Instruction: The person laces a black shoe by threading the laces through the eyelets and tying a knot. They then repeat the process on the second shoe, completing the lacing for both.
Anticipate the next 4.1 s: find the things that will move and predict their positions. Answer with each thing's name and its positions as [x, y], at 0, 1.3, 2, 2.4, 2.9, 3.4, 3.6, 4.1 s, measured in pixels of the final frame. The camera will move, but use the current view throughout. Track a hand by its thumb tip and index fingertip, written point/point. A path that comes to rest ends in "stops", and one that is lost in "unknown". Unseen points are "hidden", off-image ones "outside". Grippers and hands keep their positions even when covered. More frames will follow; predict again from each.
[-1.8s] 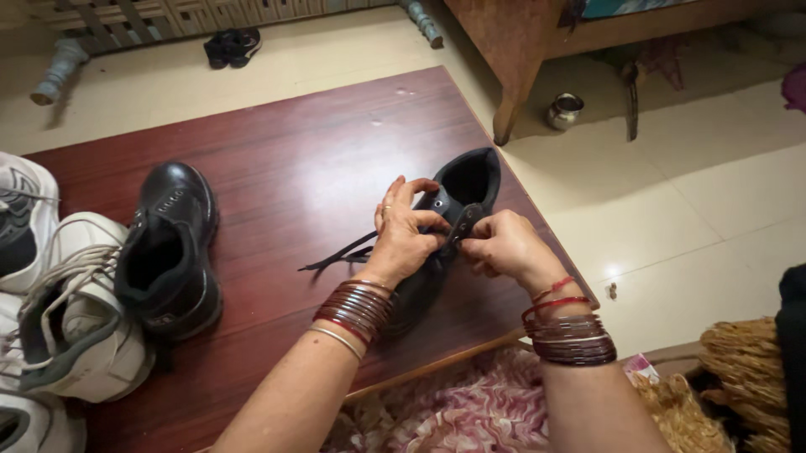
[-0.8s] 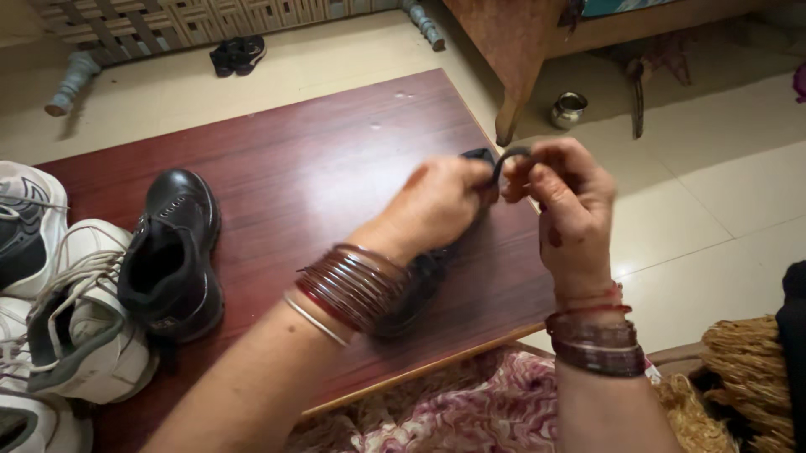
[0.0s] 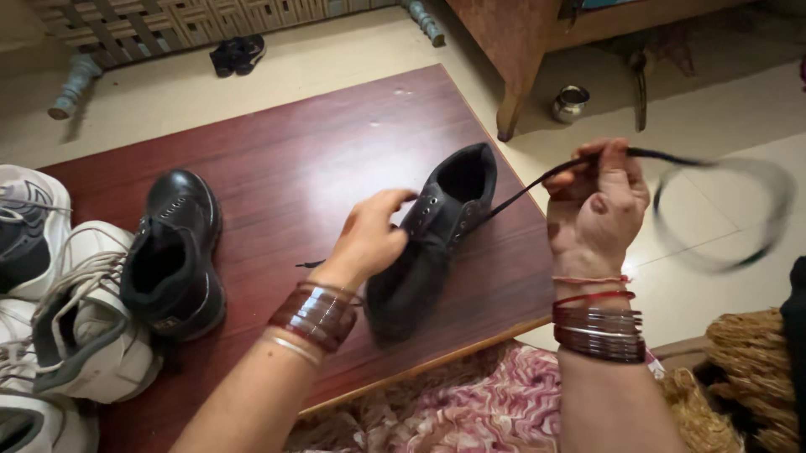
black leather shoe: [431, 242] [492, 247] [464, 240] [477, 239] [465, 237] [452, 250] [447, 250] [451, 260]
black shoelace: [617, 152] [350, 253] [350, 253] [350, 253] [350, 253] [296, 223] [345, 213] [364, 207]
left hand: [398, 223]/[415, 189] [454, 253]/[436, 208] [519, 304]/[422, 225] [535, 318]/[446, 227] [394, 297]/[407, 199] [394, 228]/[394, 220] [414, 217]/[411, 207] [371, 206]/[378, 197]
right hand: [627, 139]/[601, 153] [519, 212]/[521, 211] [479, 198]/[482, 187] [501, 197]/[508, 188] [457, 262]/[455, 256] [414, 287]/[404, 265] [491, 216]/[503, 194] [460, 210]/[459, 207]

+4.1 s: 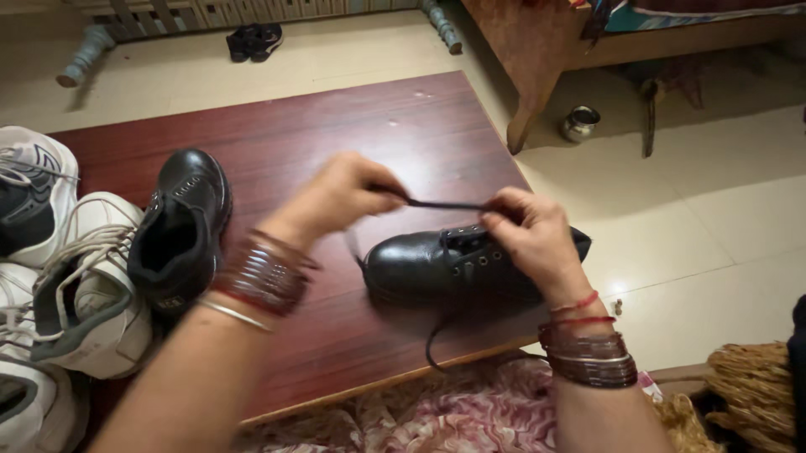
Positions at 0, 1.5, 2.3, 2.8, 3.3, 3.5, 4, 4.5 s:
black leather shoe: [472, 267] [475, 271] [475, 280] [474, 280] [474, 280] [475, 282] [471, 284] [486, 288]
black shoelace: [435, 204] [424, 218] [452, 225] [461, 226] [463, 226] [465, 232] [499, 216] [477, 337]
left hand: [399, 204]/[406, 196] [436, 222]/[436, 219] [460, 236]/[450, 235] [463, 240]/[452, 242] [468, 231]/[457, 234] [450, 214]/[441, 217] [477, 220]/[477, 213] [765, 0]/outside
right hand: [486, 218]/[485, 214] [496, 251]/[476, 217] [492, 217]/[493, 220] [486, 220]/[483, 221] [484, 225]/[470, 223] [490, 221]/[473, 223] [503, 216]/[493, 208] [486, 225]/[479, 210]

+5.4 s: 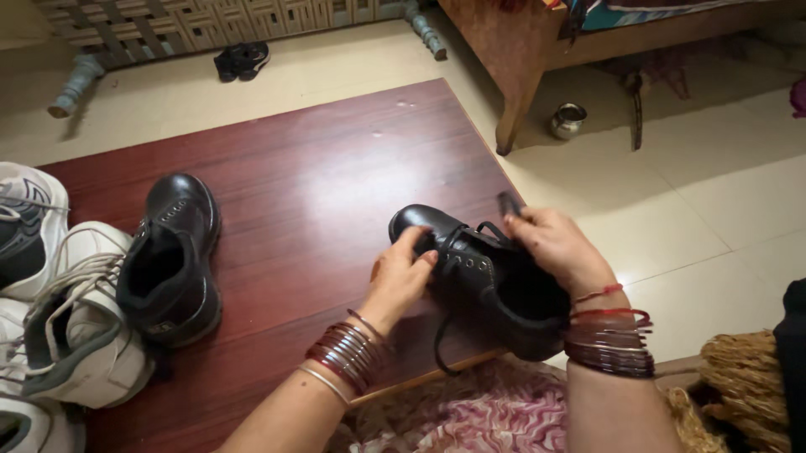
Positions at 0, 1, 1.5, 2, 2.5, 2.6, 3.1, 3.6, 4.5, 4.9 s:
black leather shoe: [479, 279] [437, 292] [432, 287] [417, 260] [420, 257] [421, 257] [418, 264] [418, 264] [425, 255] [427, 256]
black shoelace: [489, 229] [459, 194] [434, 232] [378, 230] [268, 188] [270, 173] [357, 250] [447, 281] [458, 270] [456, 268]
left hand: [431, 255]/[425, 231] [430, 208]/[437, 214] [386, 206]/[396, 215] [341, 199]/[351, 210] [33, 22]/[60, 51] outside/[37, 50] [441, 177]/[439, 172] [458, 214]/[450, 211] [427, 229]/[428, 221] [439, 236]/[443, 228]
right hand: [508, 218]/[504, 232] [462, 207]/[461, 212] [448, 287]/[450, 269] [460, 231]/[453, 223] [459, 233]/[453, 219] [457, 232]/[451, 217] [446, 211]/[437, 196] [464, 208]/[462, 206] [466, 233]/[458, 227] [463, 234]/[455, 225]

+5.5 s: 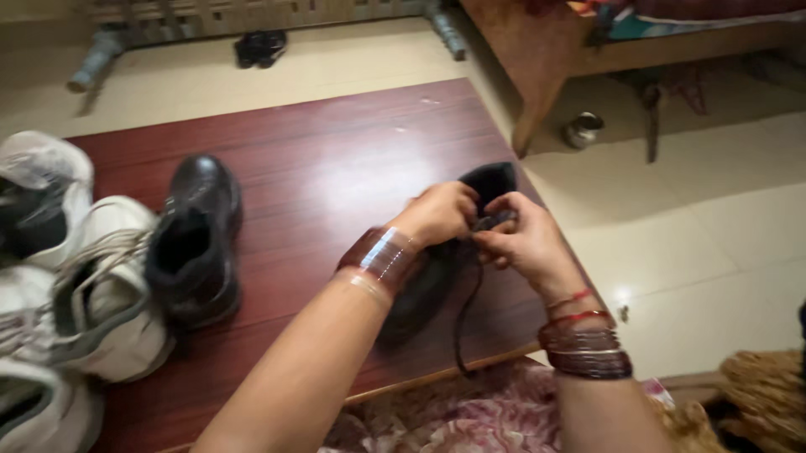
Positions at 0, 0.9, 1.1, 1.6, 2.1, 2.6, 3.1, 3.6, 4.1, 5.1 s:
black leather shoe: [441, 258] [439, 271] [442, 253] [446, 256] [449, 255] [446, 254] [469, 235] [473, 257] [473, 257] [466, 252]
black shoelace: [479, 264] [478, 258] [481, 267] [438, 240] [443, 245] [435, 242] [437, 300] [405, 304] [407, 155] [423, 176]
left hand: [468, 236]/[473, 222] [507, 195]/[508, 196] [502, 96]/[517, 99] [404, 179]/[395, 125] [421, 217]/[433, 218] [478, 303]/[448, 304] [438, 244]/[440, 249] [472, 227]/[469, 245] [288, 119]/[295, 129] [415, 179]/[425, 161]
right hand: [481, 234]/[487, 213] [506, 223]/[507, 184] [476, 243]/[476, 209] [475, 248]/[474, 221] [474, 245]/[475, 224] [473, 244]/[480, 224] [479, 242]/[488, 224] [464, 242]/[472, 217] [504, 193]/[497, 206] [450, 243]/[450, 220]

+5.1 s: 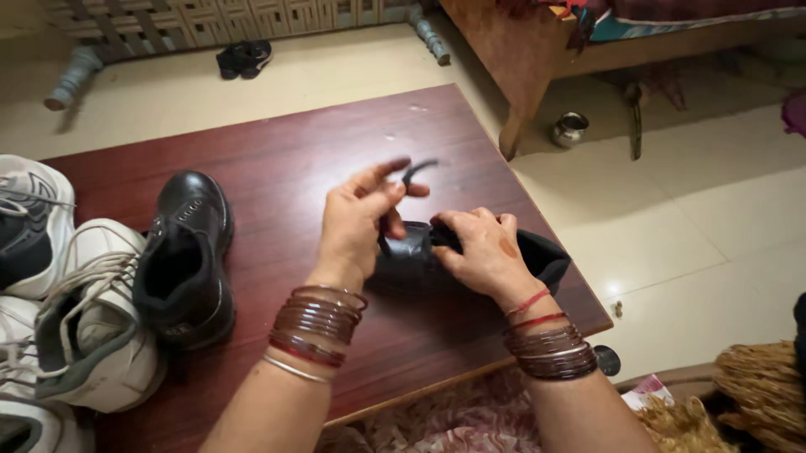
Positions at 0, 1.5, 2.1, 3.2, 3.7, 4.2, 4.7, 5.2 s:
black leather shoe: [453, 258] [457, 261] [457, 261] [459, 278] [463, 278] [462, 279] [459, 279] [453, 278]
black shoelace: [405, 182] [461, 219] [462, 217] [430, 227] [435, 227] [444, 230] [447, 230] [468, 211]
left hand: [397, 185]/[407, 167] [427, 222]/[433, 209] [454, 215]/[461, 199] [448, 237]/[438, 240] [455, 241]/[444, 243] [456, 239]/[450, 237] [452, 241]/[448, 234] [443, 220]/[444, 201]
right hand: [437, 249]/[436, 225] [485, 197]/[483, 201] [477, 205]/[476, 199] [470, 221]/[471, 222] [471, 219]/[471, 220] [470, 227]/[464, 223] [458, 227]/[455, 227] [491, 189]/[492, 191]

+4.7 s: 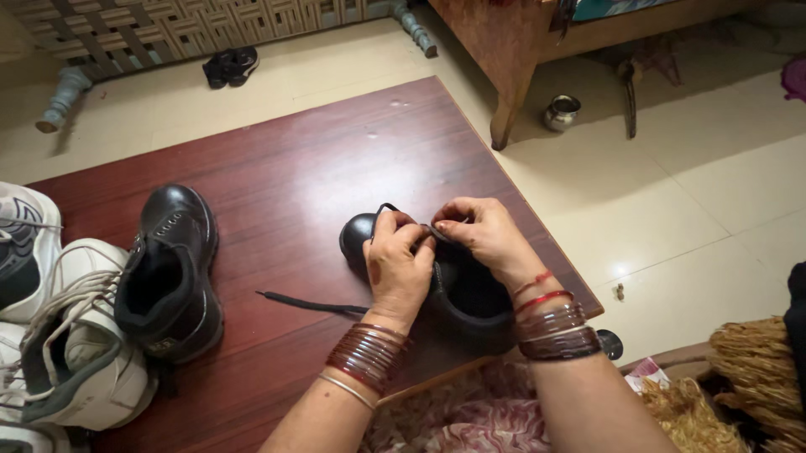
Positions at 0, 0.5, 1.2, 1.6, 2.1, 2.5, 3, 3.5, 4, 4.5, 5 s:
black leather shoe: [443, 277] [435, 277] [435, 277] [436, 278] [432, 280] [430, 278] [431, 273] [431, 273] [435, 292] [423, 287] [420, 259]
black shoelace: [428, 229] [445, 209] [459, 168] [468, 207] [438, 208] [416, 246] [417, 245] [440, 223] [431, 224] [393, 226] [371, 233]
left hand: [433, 240]/[428, 233] [421, 219]/[421, 200] [467, 97]/[478, 38] [398, 253]/[377, 197] [417, 279]/[396, 275] [390, 296]/[392, 295] [389, 285]/[398, 285] [426, 291]/[419, 222] [436, 260]/[428, 236] [355, 207]/[366, 217] [315, 218]/[335, 235]
right hand: [440, 225]/[436, 225] [465, 185]/[467, 187] [437, 218]/[435, 216] [528, 162]/[514, 170] [432, 243]/[432, 240] [430, 226]/[431, 228] [448, 202]/[444, 210] [458, 193]/[448, 203] [445, 212]/[441, 209] [429, 296]/[454, 276] [450, 235]/[442, 231]

